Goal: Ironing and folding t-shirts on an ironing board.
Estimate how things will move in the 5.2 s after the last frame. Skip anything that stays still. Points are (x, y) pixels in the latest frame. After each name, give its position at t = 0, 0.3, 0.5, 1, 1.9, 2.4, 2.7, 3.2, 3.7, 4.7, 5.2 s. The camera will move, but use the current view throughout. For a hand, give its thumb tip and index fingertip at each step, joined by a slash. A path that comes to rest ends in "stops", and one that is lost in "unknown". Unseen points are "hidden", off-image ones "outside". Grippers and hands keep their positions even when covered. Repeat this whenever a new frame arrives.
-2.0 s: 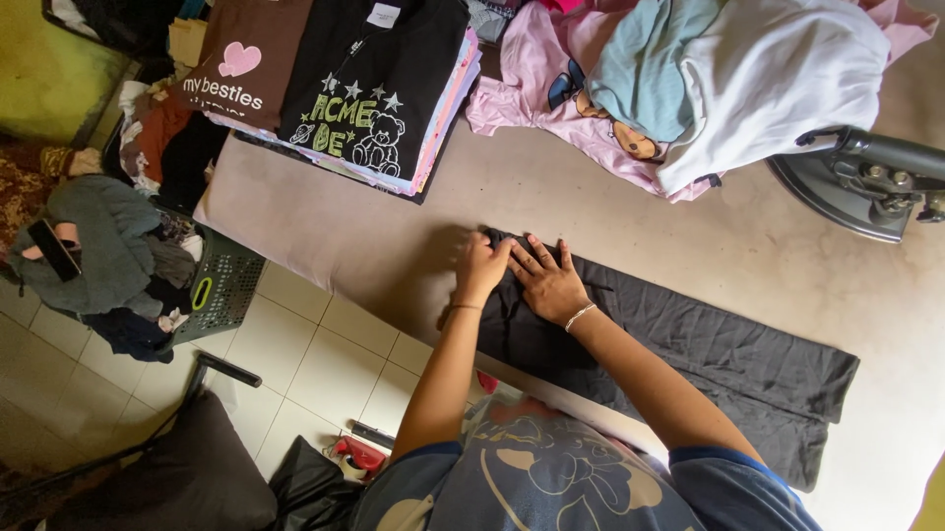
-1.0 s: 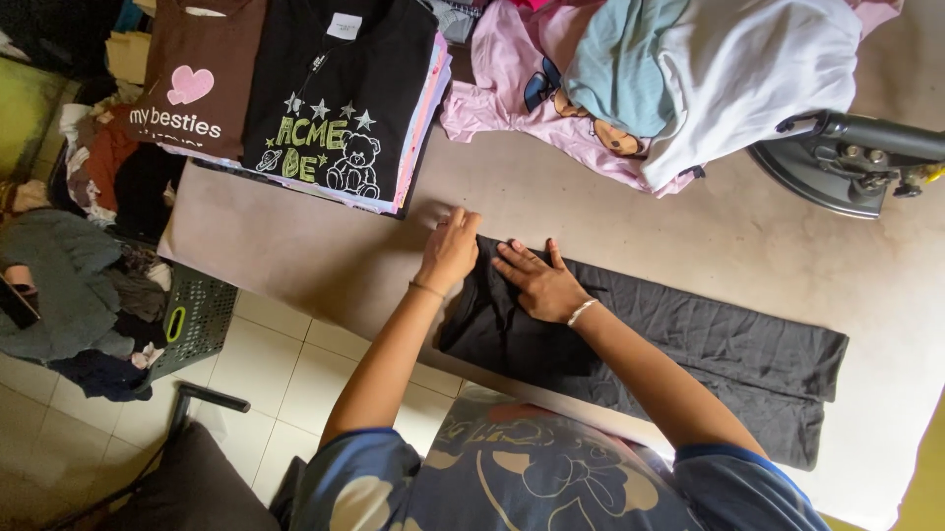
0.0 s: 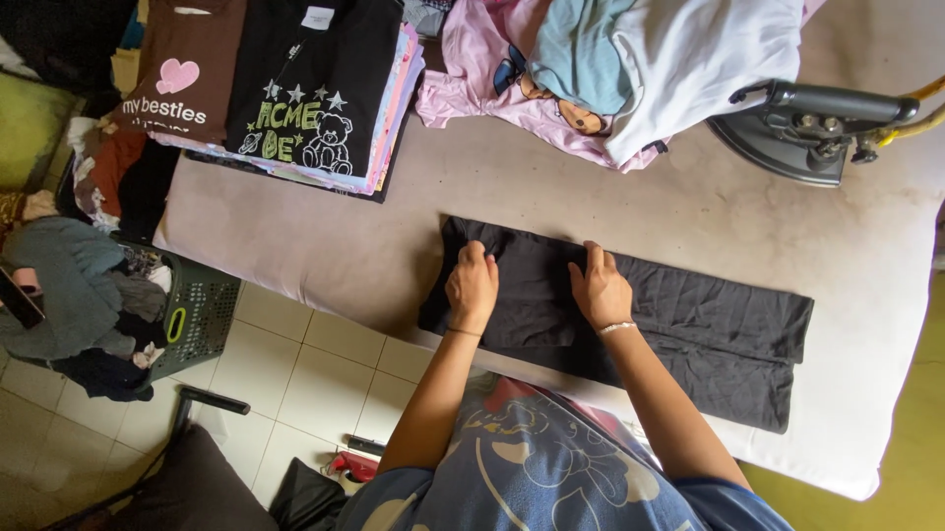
black t-shirt with teddy bear print: (620, 317) (610, 312) (614, 313) (605, 316) (563, 301) (510, 305) (497, 309) (526, 300) (570, 273) (562, 267) (543, 284)
dark steam iron with yellow hose: (794, 130) (794, 130) (794, 130) (794, 130) (794, 130) (794, 130) (794, 130) (794, 130) (794, 130) (691, 249) (508, 228)
left hand: (491, 257)/(479, 253) (518, 258)/(490, 219) (488, 243)/(457, 203) (434, 282)/(419, 263) (667, 292)/(677, 280) (448, 278)/(461, 265) (453, 273)/(443, 269) (524, 287)/(506, 247) (555, 257)/(526, 221) (496, 325)/(465, 313) (489, 318)/(470, 312)
right hand: (573, 266)/(588, 245) (671, 303)/(708, 262) (696, 308)/(728, 269) (768, 344)/(825, 336) (599, 398)/(583, 386) (498, 395)/(509, 371) (529, 328)/(561, 291) (595, 245)/(598, 245) (601, 235)/(611, 198) (666, 236)/(693, 219) (476, 238)/(504, 208)

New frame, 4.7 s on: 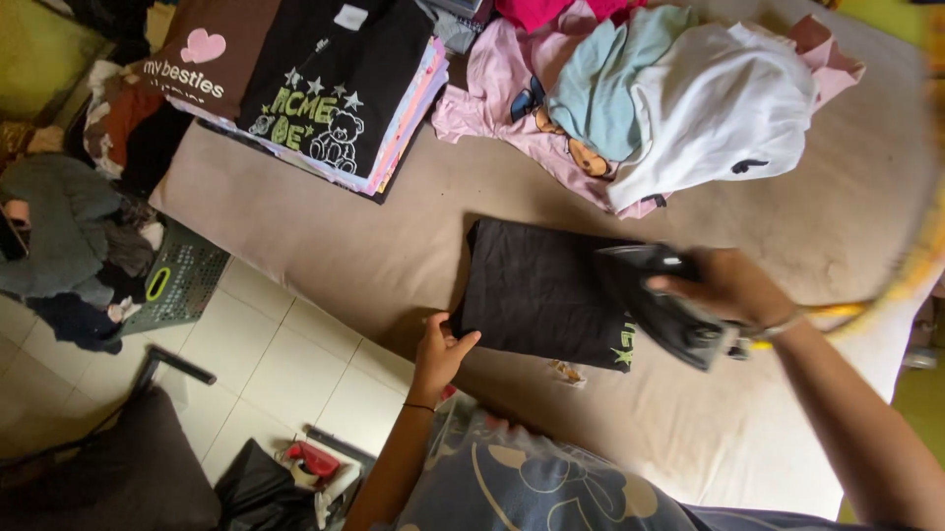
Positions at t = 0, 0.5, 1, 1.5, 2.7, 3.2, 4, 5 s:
black t-shirt with teddy bear print: (546, 292) (527, 305) (527, 311) (532, 296) (529, 267) (529, 267) (529, 267) (546, 278)
dark steam iron with yellow hose: (672, 302) (505, 244) (513, 256) (587, 268) (491, 311) (511, 310) (574, 334) (722, 240)
left hand: (475, 335)/(448, 317) (470, 327)/(454, 318) (470, 331)/(453, 321) (474, 330)/(457, 319) (348, 305)/(354, 299) (350, 298)/(357, 296) (425, 323)/(423, 314) (470, 299)/(472, 286)
right hand: (653, 285)/(683, 275) (473, 247)/(507, 224) (491, 256)/(525, 235) (572, 263)/(608, 253) (451, 333)/(484, 311) (473, 319)/(509, 301) (552, 359)/(580, 340) (605, 365)/(618, 350)

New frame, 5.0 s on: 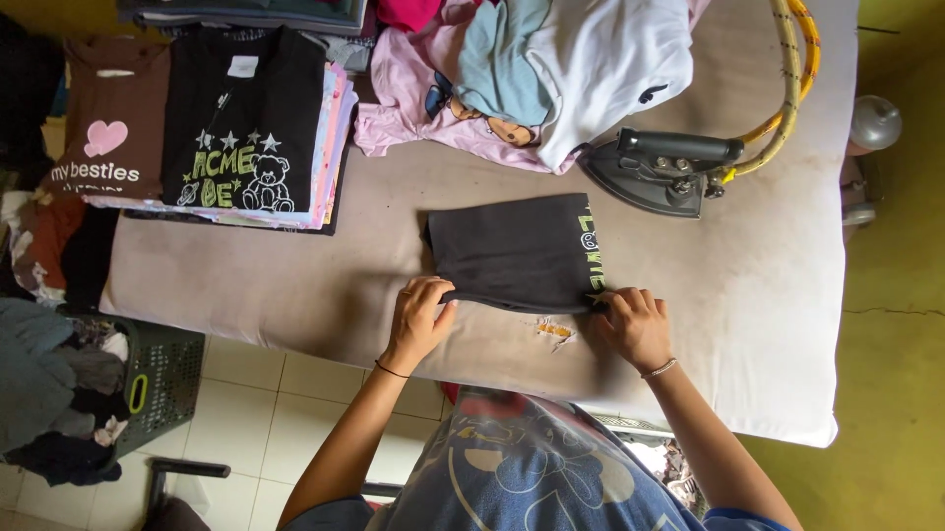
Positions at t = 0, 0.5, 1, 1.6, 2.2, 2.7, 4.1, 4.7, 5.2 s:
black t-shirt with teddy bear print: (517, 254) (516, 249) (535, 293) (524, 280) (517, 281) (517, 299) (498, 271) stops
dark steam iron with yellow hose: (654, 171) (654, 171) (654, 171) (654, 171) (650, 166) (518, 250) (490, 321) (555, 308) (564, 286)
left hand: (452, 301)/(449, 287) (448, 302)/(446, 287) (433, 265)/(427, 254) (507, 277)/(491, 237) (426, 264)/(416, 252) (445, 229)/(437, 233) (398, 317)/(400, 328) (388, 319)/(390, 328) (429, 331)/(417, 329)
right hand: (598, 317)/(604, 299) (604, 301)/(607, 292) (678, 266)/(670, 291) (551, 274)/(563, 228) (613, 164)/(642, 156) (473, 241)/(504, 222) (457, 362)/(478, 331) (522, 319)/(550, 292) (515, 284)/(537, 262)

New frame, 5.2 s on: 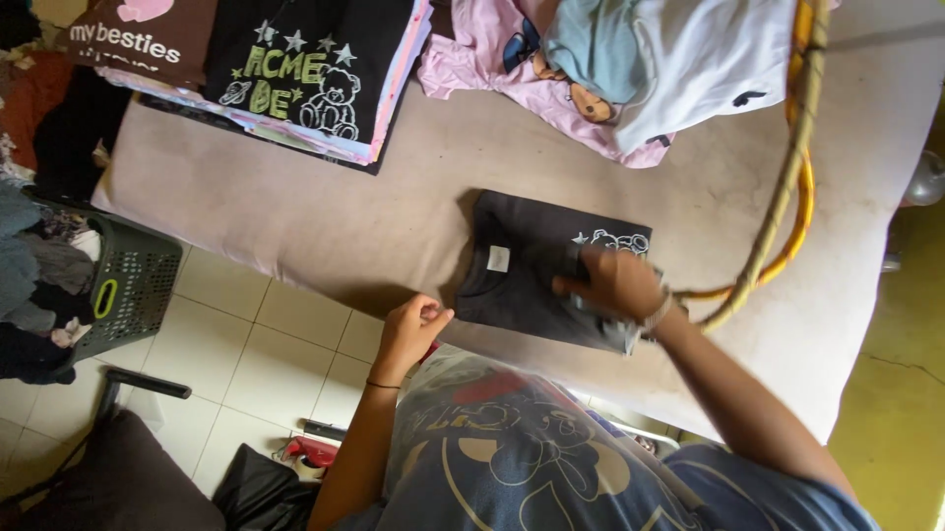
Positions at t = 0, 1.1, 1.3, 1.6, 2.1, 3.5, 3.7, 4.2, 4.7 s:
black t-shirt with teddy bear print: (549, 268) (524, 266) (455, 42) outside (348, 77) (328, 52) (335, 71) (331, 69) (311, 46)
dark steam iron with yellow hose: (608, 298) (731, 177) stops
left hand: (450, 313)/(436, 308) (436, 276)/(415, 263) (301, 86)/(263, 34) outside outside (246, 139)/(240, 130) (272, 135)/(260, 94) outside (219, 126)/(202, 137)
right hand: (558, 286)/(583, 267) (550, 180)/(544, 153) (634, 77)/(631, 9) outside (455, 3)/(456, 5) outside outside outside outside/(408, 1)

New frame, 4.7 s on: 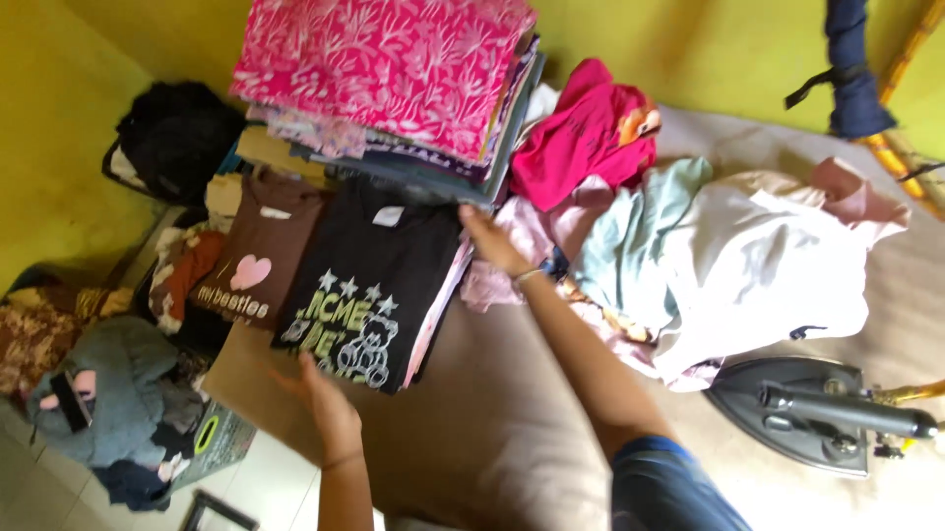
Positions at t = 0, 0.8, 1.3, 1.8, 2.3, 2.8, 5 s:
bunch of light blue and white garments: (723, 265) (728, 210) (865, 130) (926, 217) (886, 263) (639, 284) (493, 368)
light pink t-shirt with cartoon print: (543, 258) (543, 258) (603, 276) (595, 326) (606, 187) (580, 207) (580, 207)
left hand: (303, 350)/(293, 345) (517, 336)/(513, 312) (632, 330)/(638, 322) (574, 296)/(576, 298) (590, 133)/(598, 128) (625, 337)/(636, 267) outside
right hand: (466, 215)/(463, 208) (754, 141)/(758, 141) outside outside outside (635, 288)/(636, 256) unknown

